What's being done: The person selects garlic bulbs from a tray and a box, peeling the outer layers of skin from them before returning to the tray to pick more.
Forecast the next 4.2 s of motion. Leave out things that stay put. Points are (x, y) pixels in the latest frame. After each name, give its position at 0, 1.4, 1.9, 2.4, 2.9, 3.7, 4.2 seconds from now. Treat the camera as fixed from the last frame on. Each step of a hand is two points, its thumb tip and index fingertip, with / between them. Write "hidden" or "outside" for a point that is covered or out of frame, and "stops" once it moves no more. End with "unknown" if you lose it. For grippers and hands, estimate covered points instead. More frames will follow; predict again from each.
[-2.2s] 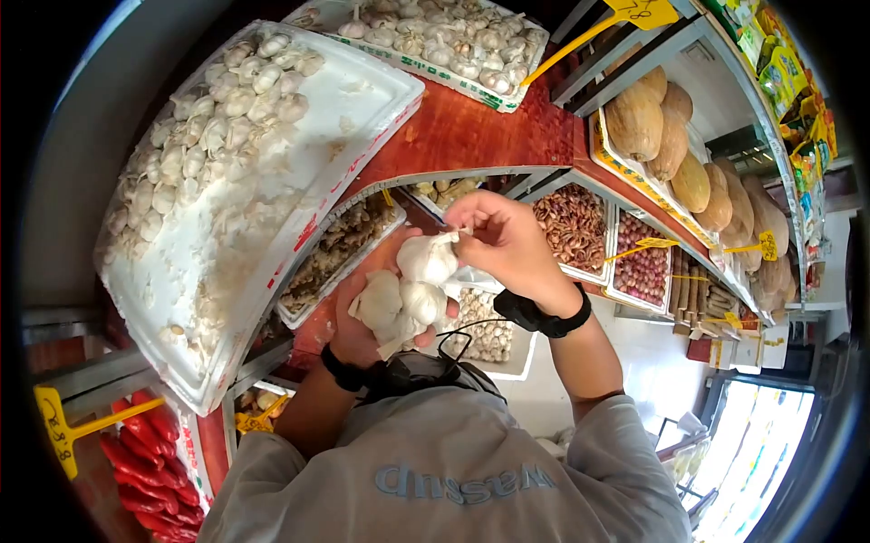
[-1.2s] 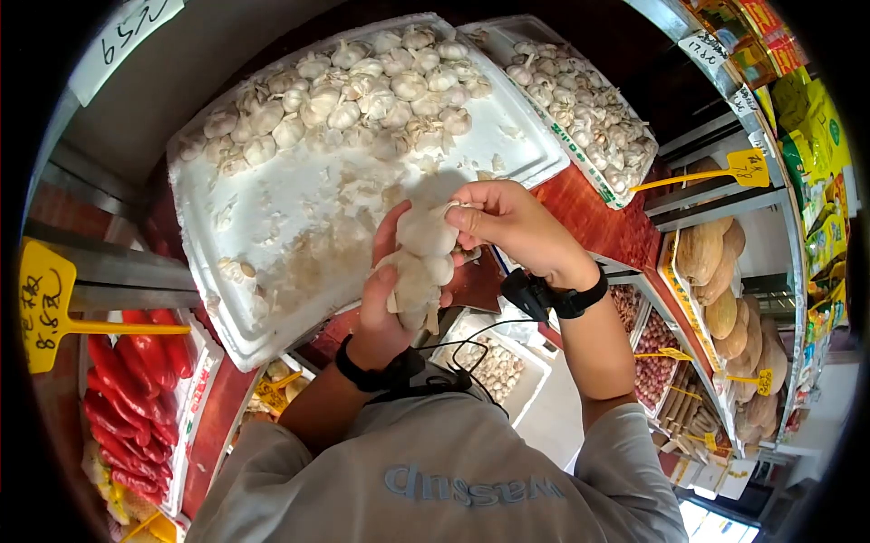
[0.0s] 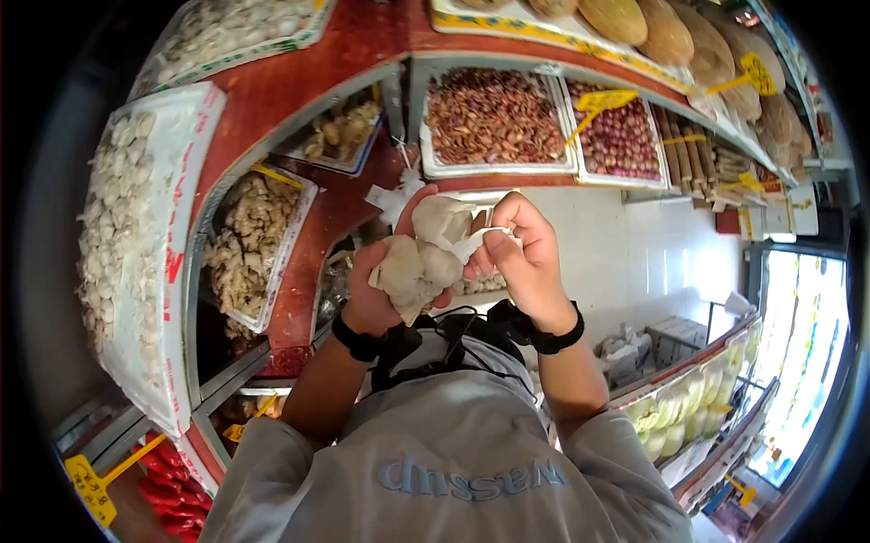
large white garlic bulb: (442, 220) (462, 296) (511, 269) (533, 262) (533, 256) (467, 255) (456, 254)
handful of garlic bulbs: (416, 270) (447, 298) (454, 262) hidden hidden hidden hidden
left hand: (366, 227)/(435, 186) (454, 284)/(460, 292) (459, 246)/(462, 258) (501, 251)/(497, 242) (497, 248)/(503, 238) (465, 259)/(469, 247) (453, 259)/(457, 247)
right hand: (485, 228)/(493, 234) (461, 289)/(456, 286) (517, 260)/(509, 261) (541, 255)/(533, 253) (541, 249)/(532, 247) (475, 250)/(466, 252) (455, 258)/(454, 252)

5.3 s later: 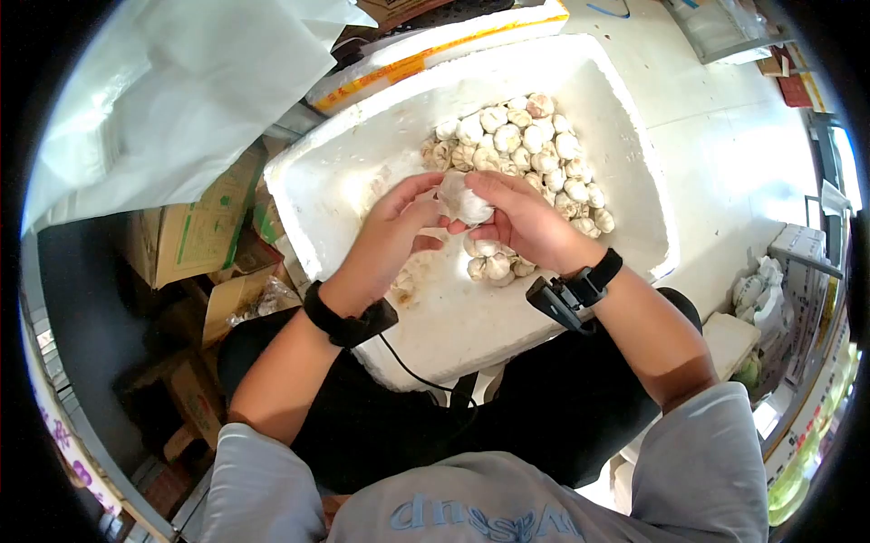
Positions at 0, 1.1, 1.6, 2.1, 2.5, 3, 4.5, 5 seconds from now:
large white garlic bulb: (465, 198) (483, 192) (466, 201) (470, 203) (508, 185) (581, 170) hidden hidden
left hand: (439, 202)/(440, 181) (426, 190)/(425, 181) (434, 211)/(441, 174) (437, 206)/(442, 194) (409, 221)/(409, 212) (409, 246)/(407, 223) unknown
right hand: (473, 173)/(450, 182) (486, 160)/(466, 166) (470, 193)/(452, 180) (465, 225)/(453, 187) (506, 202)/(497, 164) (580, 179)/(579, 151) unknown

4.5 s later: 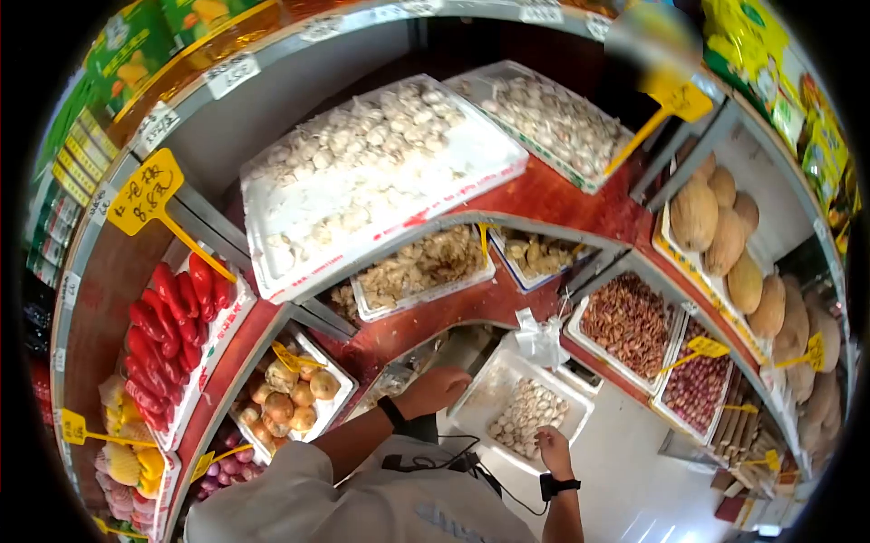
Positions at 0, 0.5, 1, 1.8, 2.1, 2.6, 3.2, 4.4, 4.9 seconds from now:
beige garlic bulb: hidden (430, 135) (399, 141) (300, 261) (301, 261) (309, 280) (300, 277) (293, 276) (277, 270)
white garlic bulb: hidden hidden hidden (377, 158) (317, 198) (314, 254) (311, 250) (310, 256) (293, 250)
split garlic bulb: hidden hidden hidden hidden (334, 141) (407, 138) (404, 139) (285, 237) (268, 234)
left hand: (463, 380)/(470, 376) (379, 320)/(388, 315) (329, 268)/(350, 261) (293, 239)/(308, 224) (291, 230)/(316, 216) (306, 240)/(324, 238) (299, 239)/(313, 233) (280, 225)/(327, 232) (259, 226)/(315, 227)
right hand: (540, 429)/(536, 428) (426, 134)/(426, 131) (405, 137)/(405, 139) (381, 144)/(383, 143) (324, 180)/(326, 182) (396, 149)/(415, 130) (394, 152)/(413, 141) (307, 240)/(297, 221) (291, 226)/(289, 218)

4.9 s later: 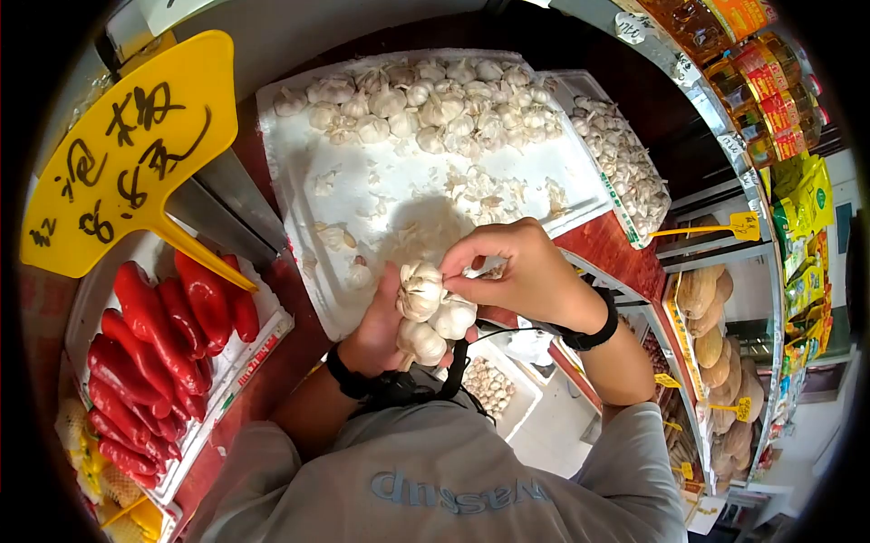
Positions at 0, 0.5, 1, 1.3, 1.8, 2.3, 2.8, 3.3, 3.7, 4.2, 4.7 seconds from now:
pair of garlic bulbs: hidden hidden hidden hidden hidden hidden hidden hidden hidden (455, 86) (412, 83)
left hand: (373, 253)/(477, 281) (372, 252)/(451, 268) (366, 252)/(460, 265) (371, 259)/(461, 279) (374, 263)/(474, 293) (375, 263)/(456, 291) (372, 258)/(473, 297) (404, 253)/(465, 271) (407, 264)/(451, 280) (405, 266)/(443, 287) (397, 267)/(438, 290)
right hand: (455, 280)/(451, 266) (473, 240)/(462, 228) (444, 276)/(441, 258) (455, 256)/(446, 246) (447, 276)/(436, 263) (460, 212)/(451, 203) (448, 282)/(444, 270) (456, 273)/(444, 248) (448, 133)/(450, 121) (456, 68)/(451, 83) (399, 89)/(403, 79)

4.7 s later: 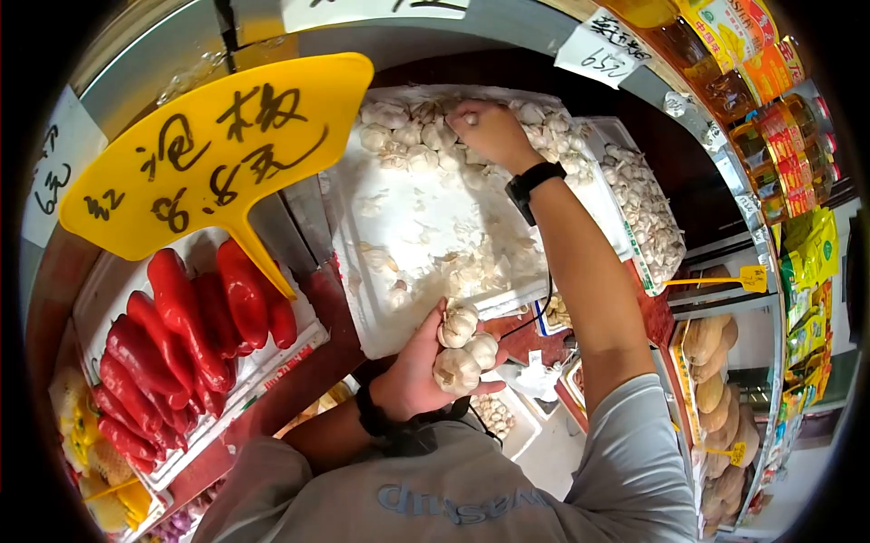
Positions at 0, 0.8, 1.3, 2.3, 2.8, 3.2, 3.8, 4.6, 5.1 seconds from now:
beige garlic bulb: (455, 371) (492, 388) (564, 447) (482, 446) (466, 431) hidden hidden hidden hidden
white garlic bulb: (480, 350) (517, 372) (580, 441) (485, 447) (470, 432) hidden hidden hidden hidden
split garlic bulb: (457, 324) (501, 346) (580, 420) (488, 437) (473, 424) hidden hidden hidden hidden
pair of garlic bulbs: (466, 121) (605, 270) (590, 441) (484, 457) (468, 442) (464, 448) (466, 450) hidden hidden
left hand: (440, 296)/(478, 322) (488, 316)/(519, 346) (583, 398)/(591, 424) (490, 428)/(491, 439) (477, 418)/(475, 427) (462, 432)/(449, 428) (466, 438)/(458, 431) (458, 434)/(457, 428) (461, 425)/(462, 421)
right hand: (454, 125)/(457, 115) (622, 265)/(617, 256) (601, 442)/(599, 433) (486, 457)/(484, 457) (470, 444)/(471, 446) (466, 452)/(469, 450) (472, 449)/(471, 449) stops

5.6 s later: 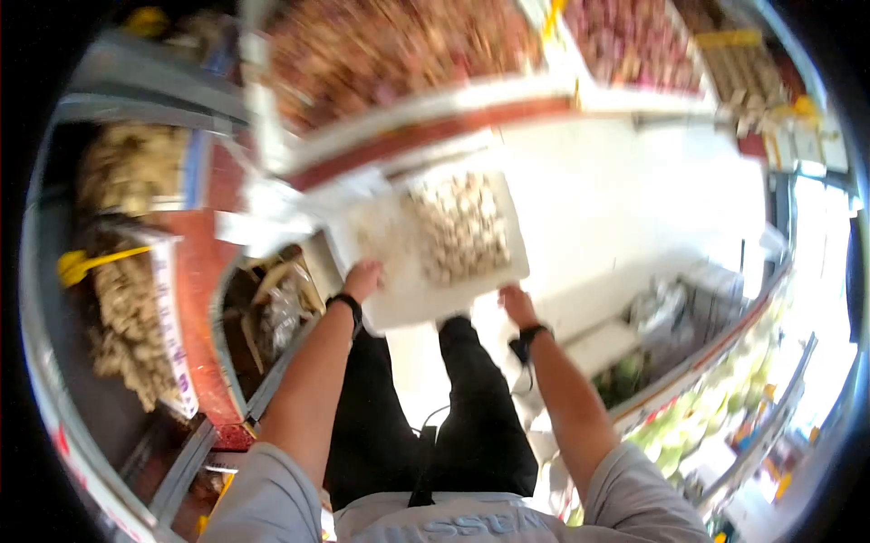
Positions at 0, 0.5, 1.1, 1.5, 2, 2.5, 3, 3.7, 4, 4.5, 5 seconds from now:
left hand: (379, 260)/(381, 266) (171, 420)/(185, 412) (122, 497)/(120, 491) (117, 524)/(113, 516) unknown
right hand: (501, 291)/(497, 288) (405, 326)/(420, 337) unknown

